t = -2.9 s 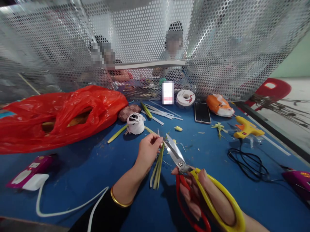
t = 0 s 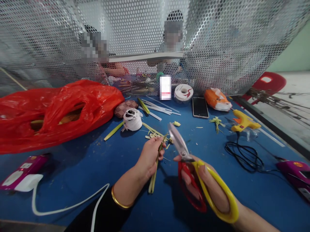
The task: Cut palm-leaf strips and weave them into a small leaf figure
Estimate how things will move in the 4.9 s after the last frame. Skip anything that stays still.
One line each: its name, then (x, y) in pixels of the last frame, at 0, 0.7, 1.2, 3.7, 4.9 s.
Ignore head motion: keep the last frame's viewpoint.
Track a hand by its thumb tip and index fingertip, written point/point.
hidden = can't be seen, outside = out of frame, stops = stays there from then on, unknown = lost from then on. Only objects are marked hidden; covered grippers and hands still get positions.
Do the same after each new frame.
red and yellow handled scissors: (190, 164) (196, 147) (193, 147) stops
bunch of palm-leaf strips: (156, 164) (147, 159) (157, 160) (161, 145) (158, 140)
left hand: (163, 136)/(163, 141) (151, 126)/(157, 128) (152, 125)/(159, 130) (161, 133)/(162, 135) (158, 130)/(158, 131)
right hand: (194, 163)/(177, 158) (197, 152)/(200, 145) (160, 167)/(162, 173) unknown

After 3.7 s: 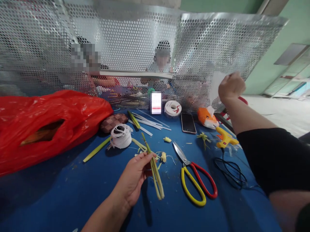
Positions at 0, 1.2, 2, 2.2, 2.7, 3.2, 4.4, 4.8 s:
bunch of palm-leaf strips: (154, 168) (151, 163) (164, 170) (166, 172) (173, 172) (177, 168) (171, 165) (171, 165)
left hand: (154, 154)/(155, 155) (151, 151)/(150, 152) (164, 161)/(164, 160) (164, 162)/(164, 160) (151, 156)/(154, 145) (164, 165)/(166, 160) (171, 166)/(178, 175) (168, 162)/(173, 165)

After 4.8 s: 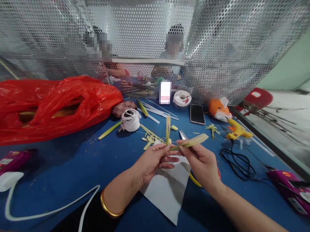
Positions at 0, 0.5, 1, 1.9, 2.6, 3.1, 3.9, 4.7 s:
bunch of palm-leaf strips: (175, 146) (175, 148) (167, 146) (167, 155) (172, 161) (175, 163) (176, 155) (176, 156)
left hand: (173, 144)/(177, 147) (174, 149)/(176, 153) (168, 145)/(172, 148) (174, 150)/(177, 154) (182, 169)/(184, 176) (184, 177)/(184, 182) (177, 147)/(185, 164) (178, 152)/(182, 164)
right hand: (181, 148)/(178, 143) (183, 143)/(183, 136) (178, 158)/(175, 149) (181, 147)/(174, 145) (176, 149)/(174, 156) (176, 155)/(176, 153) (188, 141)/(186, 145) (189, 139)/(188, 145)

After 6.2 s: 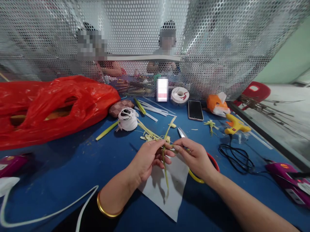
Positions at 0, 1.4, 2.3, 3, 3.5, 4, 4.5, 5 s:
left hand: (165, 140)/(171, 147) (165, 140)/(171, 146) (168, 143)/(172, 149) (164, 139)/(169, 145) (166, 142)/(172, 147) (168, 139)/(173, 147) (172, 142)/(174, 148) (172, 144)/(172, 152)
right hand: (174, 145)/(173, 151) (179, 147)/(173, 144) (170, 169)/(165, 167) (169, 162)/(165, 163) (172, 156)/(173, 148) (169, 150)/(167, 150) (170, 153)/(174, 160) (171, 154)/(172, 160)

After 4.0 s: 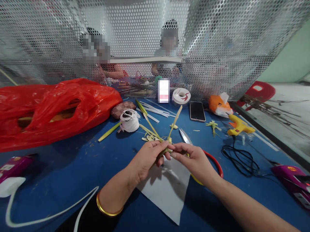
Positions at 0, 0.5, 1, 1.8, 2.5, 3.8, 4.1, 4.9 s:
bunch of palm-leaf strips: (167, 147) (170, 147) (170, 149) (171, 150) (166, 142) (168, 154) (162, 149) (168, 152)
left hand: (169, 140)/(175, 148) (174, 143)/(176, 150) (173, 145)/(173, 153) (174, 147)/(176, 154) (168, 142)/(172, 140) (174, 149)/(176, 151) (166, 142)/(170, 144) (177, 148)/(176, 149)
right hand: (171, 152)/(169, 152) (171, 154)/(175, 161) (172, 155)/(174, 162) (179, 148)/(178, 150) (178, 140)/(181, 147) (173, 167)/(169, 166) (168, 171)/(162, 168) (165, 170)/(158, 166)

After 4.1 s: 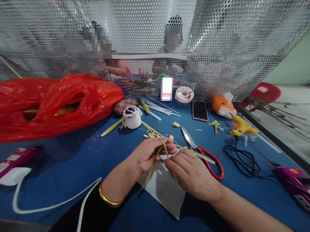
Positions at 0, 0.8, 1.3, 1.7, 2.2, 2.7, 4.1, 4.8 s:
bunch of palm-leaf strips: (164, 146) (170, 149) (175, 151) (175, 149) (177, 151) (176, 149) (173, 150) (179, 155)
left hand: (168, 139)/(172, 141) (179, 145)/(177, 146) (178, 147)/(180, 150) (174, 144)/(178, 147) (178, 149)/(181, 151) (176, 149)/(178, 149) (177, 149)/(180, 151) (184, 150)/(183, 159)
right hand: (169, 167)/(163, 164) (166, 166)/(159, 163) (187, 144)/(184, 146) (182, 145)/(180, 149) (181, 145)/(179, 145) (187, 140)/(186, 139) (180, 151)/(175, 153) (180, 146)/(183, 151)

